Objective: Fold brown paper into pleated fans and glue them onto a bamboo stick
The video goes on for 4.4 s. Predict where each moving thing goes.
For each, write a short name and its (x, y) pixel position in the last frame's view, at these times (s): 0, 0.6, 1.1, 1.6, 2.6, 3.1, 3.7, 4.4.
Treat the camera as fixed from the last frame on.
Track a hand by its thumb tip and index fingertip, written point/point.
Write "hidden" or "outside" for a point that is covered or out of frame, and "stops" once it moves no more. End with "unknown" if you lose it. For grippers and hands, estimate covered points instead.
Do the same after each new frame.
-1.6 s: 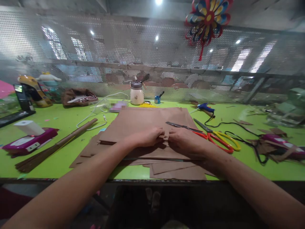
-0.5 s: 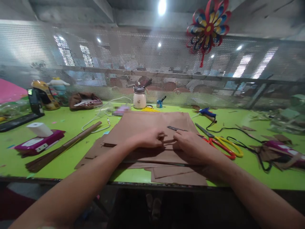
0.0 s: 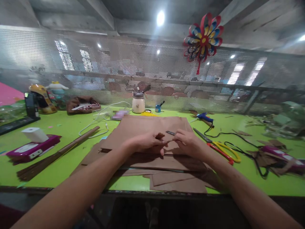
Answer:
left hand: (170, 144)/(168, 147) (169, 142)/(166, 143) (171, 141)/(170, 144) (171, 139)/(174, 139) (169, 138)/(166, 142) (167, 136)/(166, 142) (171, 139)/(169, 143) (169, 135)/(168, 140)
right hand: (176, 140)/(174, 143) (174, 138)/(172, 138) (176, 136)/(174, 133) (174, 135)/(175, 138) (177, 131)/(175, 134) (185, 122)/(179, 126) (174, 132)/(174, 138) (175, 133)/(175, 138)

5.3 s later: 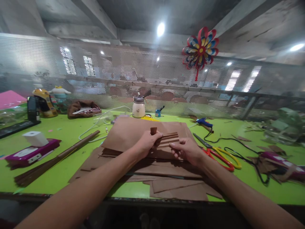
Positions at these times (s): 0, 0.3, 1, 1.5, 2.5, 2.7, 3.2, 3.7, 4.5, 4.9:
pleated brown paper: (165, 139) (164, 141) (166, 139) (166, 137) (166, 134) (165, 134) (161, 134) (162, 133) (146, 114) (150, 111)
scissors with red and yellow handles: (214, 153) (214, 153) (214, 153) (214, 153) (214, 153) (214, 153) (214, 153) (214, 153) (172, 140) (159, 140)
left hand: (164, 135)/(159, 139) (162, 134)/(157, 138) (164, 131)/(159, 136) (162, 133)/(161, 136) (163, 133)/(166, 134) (163, 133)/(166, 133) (158, 131)/(160, 130) (158, 132)/(160, 131) (140, 115)/(142, 114) (144, 110)/(147, 110)
right hand: (172, 146)/(173, 149) (170, 149)/(172, 153) (170, 147)/(172, 151) (172, 145)/(172, 148) (173, 142)/(175, 145) (175, 139)/(177, 144) (198, 134)/(201, 138) (219, 156)/(210, 144) (168, 129)/(170, 132) (156, 134)/(156, 134)

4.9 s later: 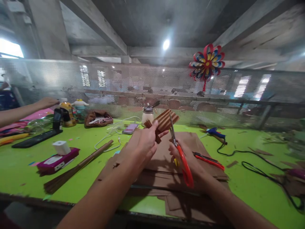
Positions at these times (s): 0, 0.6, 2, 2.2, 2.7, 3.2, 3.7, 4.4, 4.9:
pleated brown paper: (163, 122) (166, 123) (167, 124) (166, 123) (165, 122) (170, 128) (170, 127) (170, 128) (172, 130)
scissors with red and yellow handles: (179, 153) (179, 155) (182, 156) (182, 155) (182, 155) (185, 155) (185, 154) (185, 154) (186, 151)
left hand: (158, 121)/(160, 121) (160, 122)/(163, 122) (163, 121)/(163, 124) (164, 121)/(162, 124) (162, 121)/(162, 125) (166, 126)/(165, 133) (165, 127)/(164, 133) (167, 128)/(166, 131) (169, 130)/(169, 133)
right hand: (171, 146)/(170, 144) (171, 150)/(171, 144) (175, 148)/(170, 148) (175, 148)/(171, 149) (174, 149)/(171, 152) (178, 147)/(173, 152) (178, 146)/(174, 152) (179, 146)/(175, 151) (180, 145)/(176, 149)

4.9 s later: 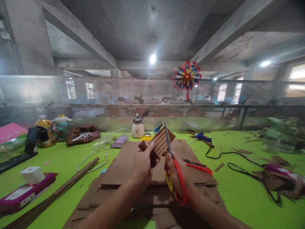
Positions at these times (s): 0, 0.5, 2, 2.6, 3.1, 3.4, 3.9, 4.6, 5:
pleated brown paper: (159, 142) (157, 144) (160, 150) (164, 157) (166, 158) stops
scissors with red and yellow handles: (172, 163) hidden (197, 158) stops
left hand: (156, 142)/(156, 145) (156, 143)/(157, 144) (161, 149)/(160, 153) (164, 154)/(164, 158) (165, 158)/(169, 159) (166, 161)/(169, 162) (167, 160)/(171, 159) stops

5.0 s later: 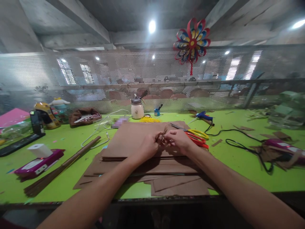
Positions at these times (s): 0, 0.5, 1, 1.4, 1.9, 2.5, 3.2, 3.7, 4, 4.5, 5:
pleated brown paper: (162, 137) (161, 136) (159, 136) (160, 135) (162, 136) (161, 134) (159, 132) (159, 135) (158, 135) (161, 136) (157, 142)
left hand: (164, 137)/(167, 138) (166, 136)/(168, 135) (165, 135)/(165, 141) (164, 135)/(164, 142) (165, 136)/(166, 142) (163, 136)/(163, 141) (158, 138)/(159, 141) (160, 140)/(161, 143) (160, 140)/(159, 144) (159, 137)/(162, 142) (157, 134)/(166, 130)
right hand: (163, 136)/(166, 140) (162, 136)/(164, 137) (163, 134)/(166, 137) (163, 132)/(165, 136) (164, 131)/(167, 135) (164, 132)/(164, 134) (165, 136)/(161, 130) (163, 134)/(157, 132) (160, 139)/(156, 138) (169, 125)/(167, 131) (165, 130)/(165, 136)

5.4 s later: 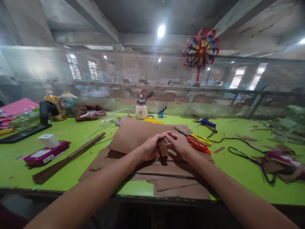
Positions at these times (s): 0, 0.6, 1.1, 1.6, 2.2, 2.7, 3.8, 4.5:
pleated brown paper: (163, 147) (166, 143) (164, 140) (166, 137) (165, 135) (166, 135) (166, 133) (166, 130)
left hand: (165, 136)/(172, 132) (167, 135)/(171, 132) (168, 134)/(170, 131) (166, 134)/(163, 137) (163, 131)/(159, 136) (161, 131)/(157, 135) (164, 133)/(166, 133) (164, 134)/(161, 137)
right hand: (166, 135)/(164, 138) (166, 139)/(169, 142) (167, 141)/(166, 141) (168, 140)/(172, 139) (171, 137)/(174, 137) (172, 136)/(174, 138) (172, 130)/(170, 133) (184, 121)/(182, 127)

